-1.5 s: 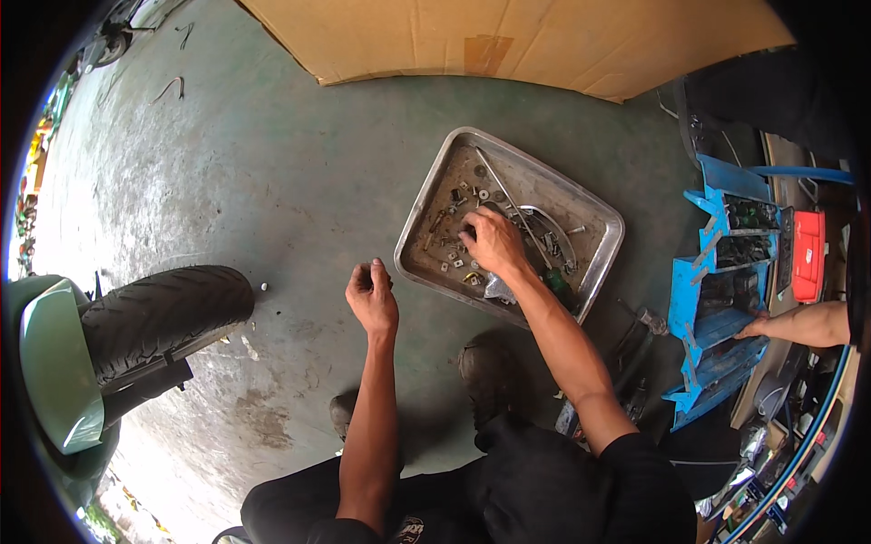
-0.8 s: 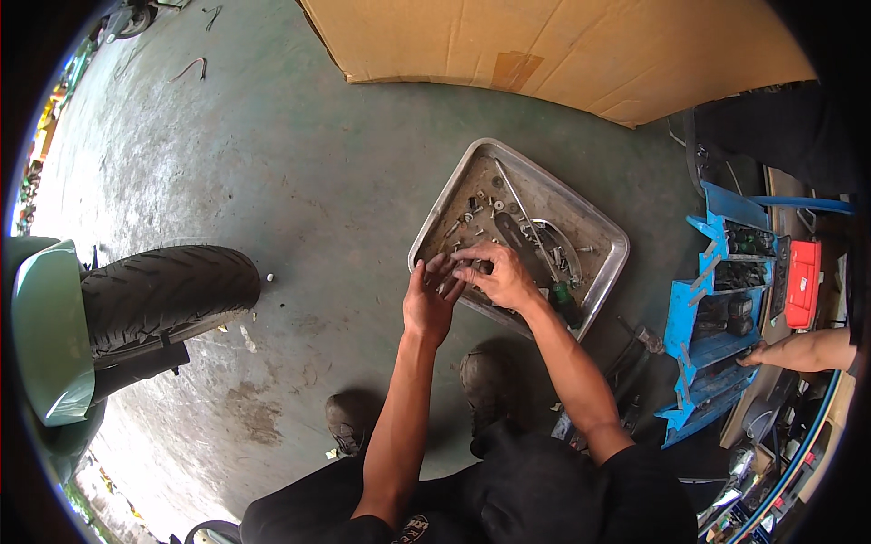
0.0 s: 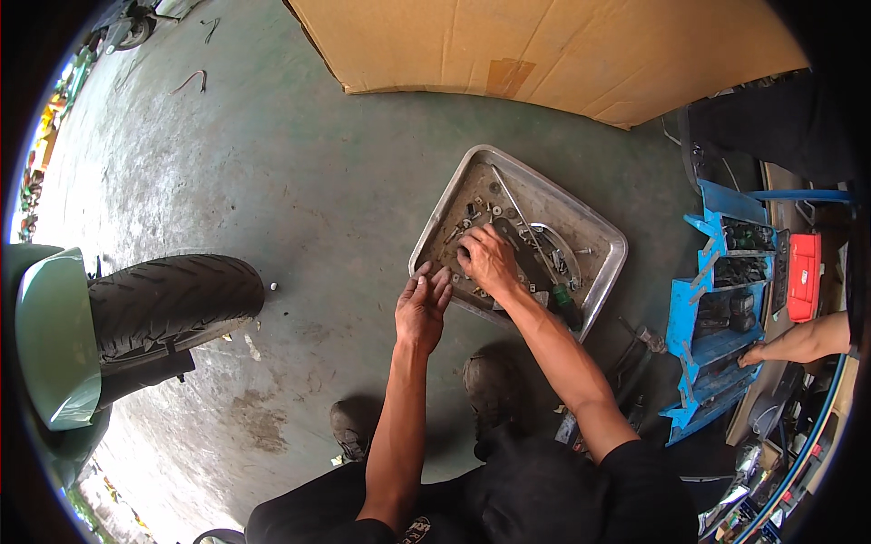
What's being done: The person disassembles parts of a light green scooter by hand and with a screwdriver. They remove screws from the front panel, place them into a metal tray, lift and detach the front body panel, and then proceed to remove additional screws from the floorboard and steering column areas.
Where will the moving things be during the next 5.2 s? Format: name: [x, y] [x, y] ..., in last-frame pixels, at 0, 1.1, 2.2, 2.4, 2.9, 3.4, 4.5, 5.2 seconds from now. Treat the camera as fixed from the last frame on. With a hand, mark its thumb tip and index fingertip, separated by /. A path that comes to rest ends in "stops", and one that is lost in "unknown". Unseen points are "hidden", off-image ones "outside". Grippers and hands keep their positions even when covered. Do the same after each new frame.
long green-handled screwdriver: [536, 243] [536, 243] [536, 243] [536, 243] [536, 243] [536, 243] [536, 243] [586, 232]
handful of small screws: [429, 290] [423, 293] [427, 292] [431, 294] [435, 294] [429, 296] [438, 295] [465, 229]
left hand: [423, 278]/[430, 264] [402, 275]/[423, 263] [414, 275]/[430, 270] [416, 277]/[434, 270] [414, 275]/[441, 261] [413, 275]/[424, 279] [422, 276]/[444, 263] [447, 213]/[465, 191]
right hand: [463, 248]/[464, 242] [450, 257]/[456, 251] [498, 212]/[499, 206] [478, 281]/[475, 270] [482, 291]/[483, 281] [521, 223]/[521, 216] [479, 267]/[485, 259] [598, 283]/[605, 269]

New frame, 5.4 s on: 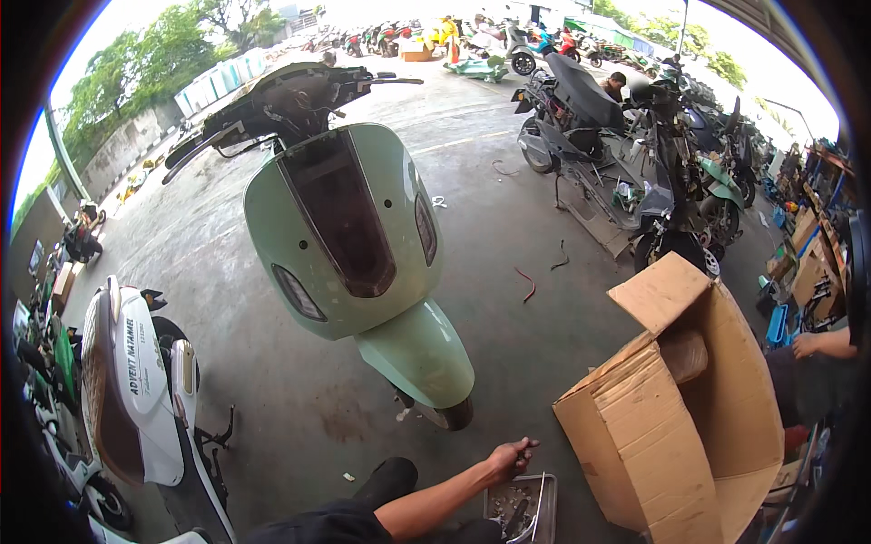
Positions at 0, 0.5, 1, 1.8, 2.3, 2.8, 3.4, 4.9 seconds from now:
long green-handled screwdriver: [536, 522] [547, 328] [411, 62] [332, 75] [372, 182] [367, 214] [386, 219] [376, 223]
handful of small screws: [513, 469] [461, 342] [469, 222] hidden hidden [374, 287] hidden [378, 280]
left hand: [525, 438]/[537, 444] [456, 322]/[475, 323] [463, 221]/[473, 215] [445, 215]/[446, 212] [384, 267]/[383, 275] [380, 296]/[373, 295] [372, 289]/[371, 291] [383, 298]/[383, 302]
right hand: [527, 542]/[537, 543] [590, 382]/[592, 390] [457, 98]/[458, 96] [410, 83]/[404, 92] [394, 174]/[390, 178] [385, 201]/[378, 205] [393, 203]/[385, 207] [386, 209]/[377, 213]

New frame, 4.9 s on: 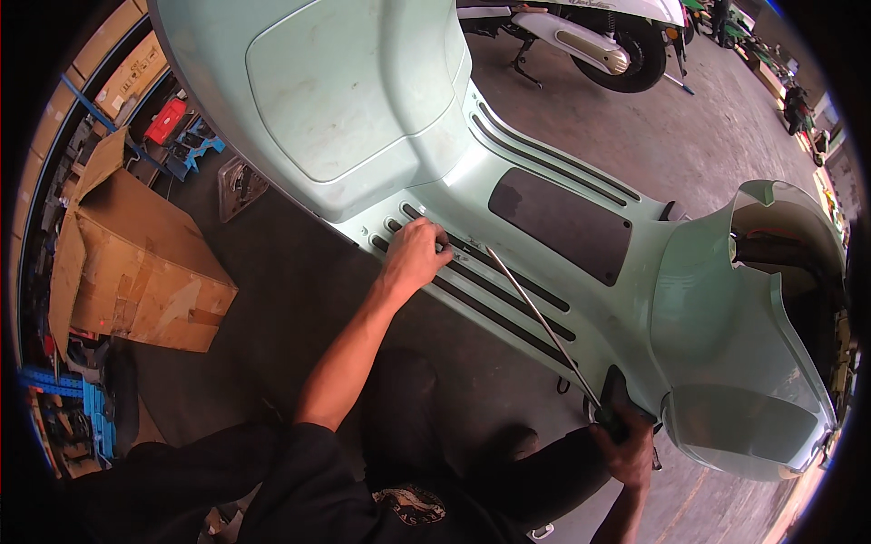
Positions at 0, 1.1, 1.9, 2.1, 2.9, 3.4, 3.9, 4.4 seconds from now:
long green-handled screwdriver: [559, 345] [507, 338] [493, 325] [516, 310] [510, 312] [514, 288] [498, 321] [483, 322]
small silver screw: [440, 248] [412, 247] [411, 228] [447, 197] [436, 205] [435, 180] [395, 204] [407, 243]
left hand: [446, 246]/[441, 239] [404, 251]/[413, 244] [317, 246]/[370, 238] [301, 223]/[323, 200] [290, 211]/[321, 182] [302, 219]/[334, 191] [301, 224]/[314, 184] [300, 222]/[303, 181]
right hand: [594, 431]/[608, 410] [561, 417]/[573, 394] [537, 418]/[544, 398] [555, 415]/[550, 400] [556, 413]/[553, 398] [560, 397]/[560, 379] [569, 408]/[578, 384] [546, 377]/[547, 341]

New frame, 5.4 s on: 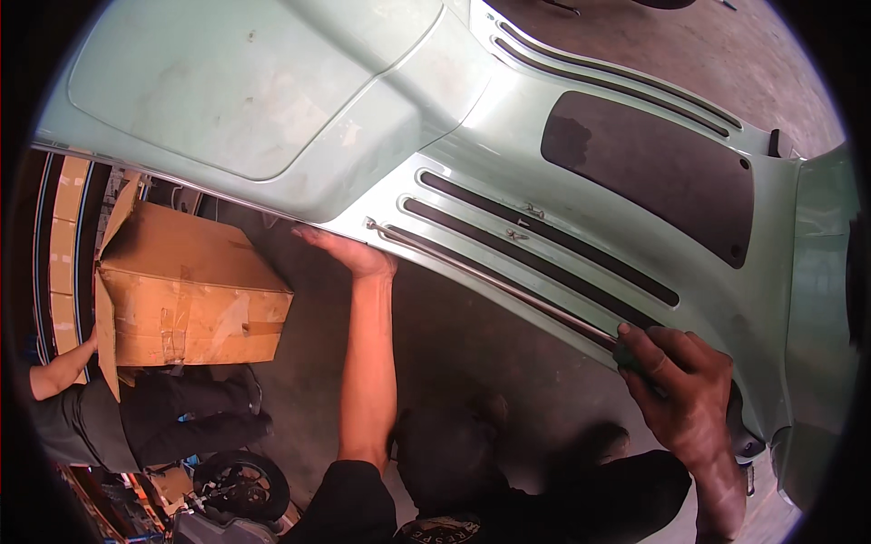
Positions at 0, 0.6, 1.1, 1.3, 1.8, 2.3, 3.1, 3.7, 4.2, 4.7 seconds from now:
long green-handled screwdriver: [528, 298] [530, 278] [535, 289] [537, 275] [531, 283] [539, 281] [538, 285] [532, 284] [529, 283] [525, 298]
left hand: [290, 234]/[308, 176] [313, 228]/[335, 178] [322, 225]/[346, 178] [335, 224]/[359, 182] [352, 220]/[371, 181] stops
right hand: [637, 365]/[633, 322] [660, 345]/[663, 301] [656, 342]/[653, 316] [655, 350]/[657, 324] [645, 351]/[648, 299] [643, 369]/[654, 314] [647, 372]/[638, 330] [636, 373]/[637, 309] [626, 380]/[632, 327] [617, 369]/[609, 340]

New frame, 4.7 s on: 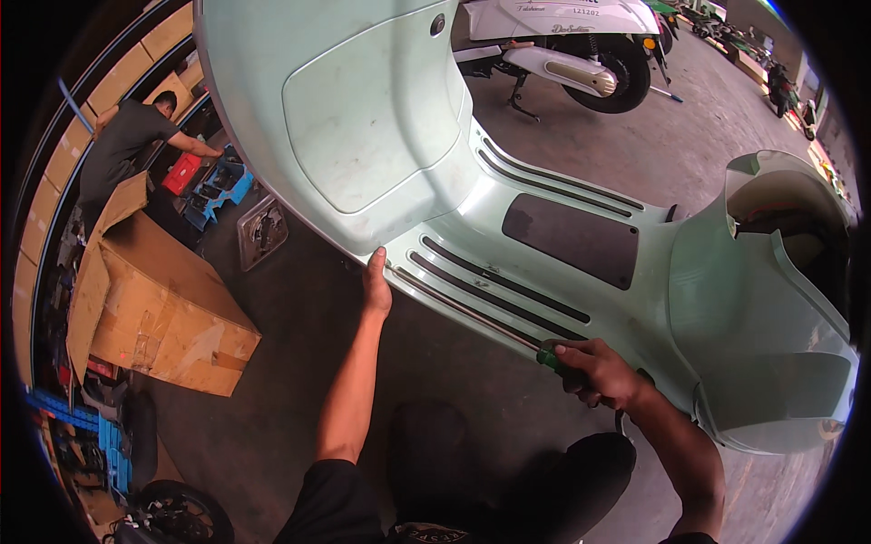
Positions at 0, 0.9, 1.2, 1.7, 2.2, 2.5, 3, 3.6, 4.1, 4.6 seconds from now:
long green-handled screwdriver: [490, 320] [590, 377] [587, 358] [581, 318] [615, 200] [557, 160] [606, 173] [608, 183] [605, 182] [595, 194]
small silver screw: [486, 276] [479, 264] [502, 248] [511, 193] [497, 112] [505, 56] [549, 95] [546, 110] [541, 109] [520, 124]
left hand: [376, 250]/[384, 240] [478, 261]/[476, 257] [488, 237]/[501, 235] [496, 187]/[509, 187] [479, 114]/[493, 115] [486, 74]/[501, 79] [474, 152]/[453, 158] [453, 165]/[434, 182] [455, 161]/[434, 182] [439, 149]/[410, 172]
right hand: [554, 357]/[546, 349] [641, 454]/[643, 433] [634, 435]/[638, 410] [630, 417]/[641, 388] [694, 268]/[691, 288] [641, 220]/[635, 239] [686, 216]/[683, 230] [681, 215]/[681, 228] [680, 210]/[681, 223] [684, 217]/[684, 228]

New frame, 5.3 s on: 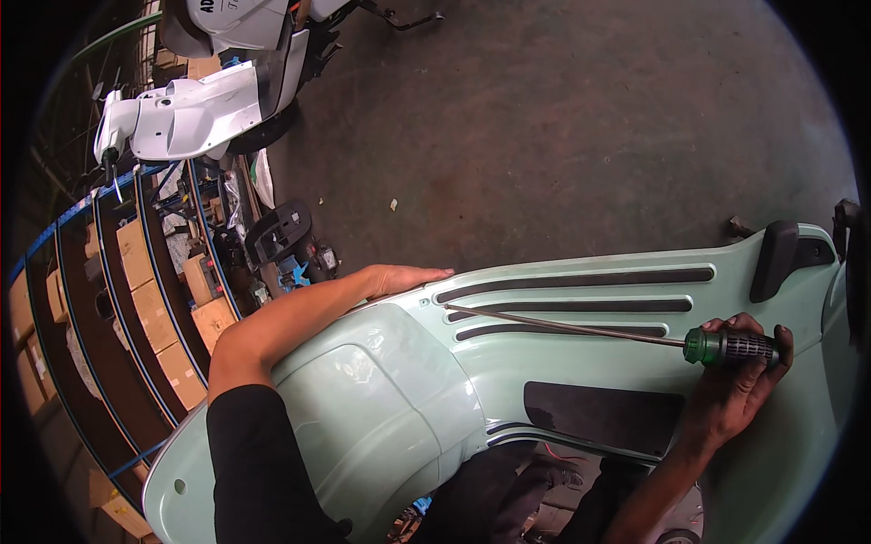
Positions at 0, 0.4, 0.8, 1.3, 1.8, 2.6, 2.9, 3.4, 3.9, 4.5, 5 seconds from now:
long green-handled screwdriver: [615, 333] [621, 338] [620, 326] [613, 328] [582, 313] [575, 306] [576, 305] [574, 312] [576, 303] [570, 313] [573, 304]
right hand: [766, 365]/[779, 319] [766, 363]/[780, 314] [760, 357]/[771, 315] [752, 350]/[765, 310] [701, 318]/[716, 293] [690, 298]/[703, 273] [677, 287]/[704, 259] [672, 309]/[704, 276] [671, 310]/[715, 269] [668, 304]/[706, 278] [661, 304]/[704, 271]

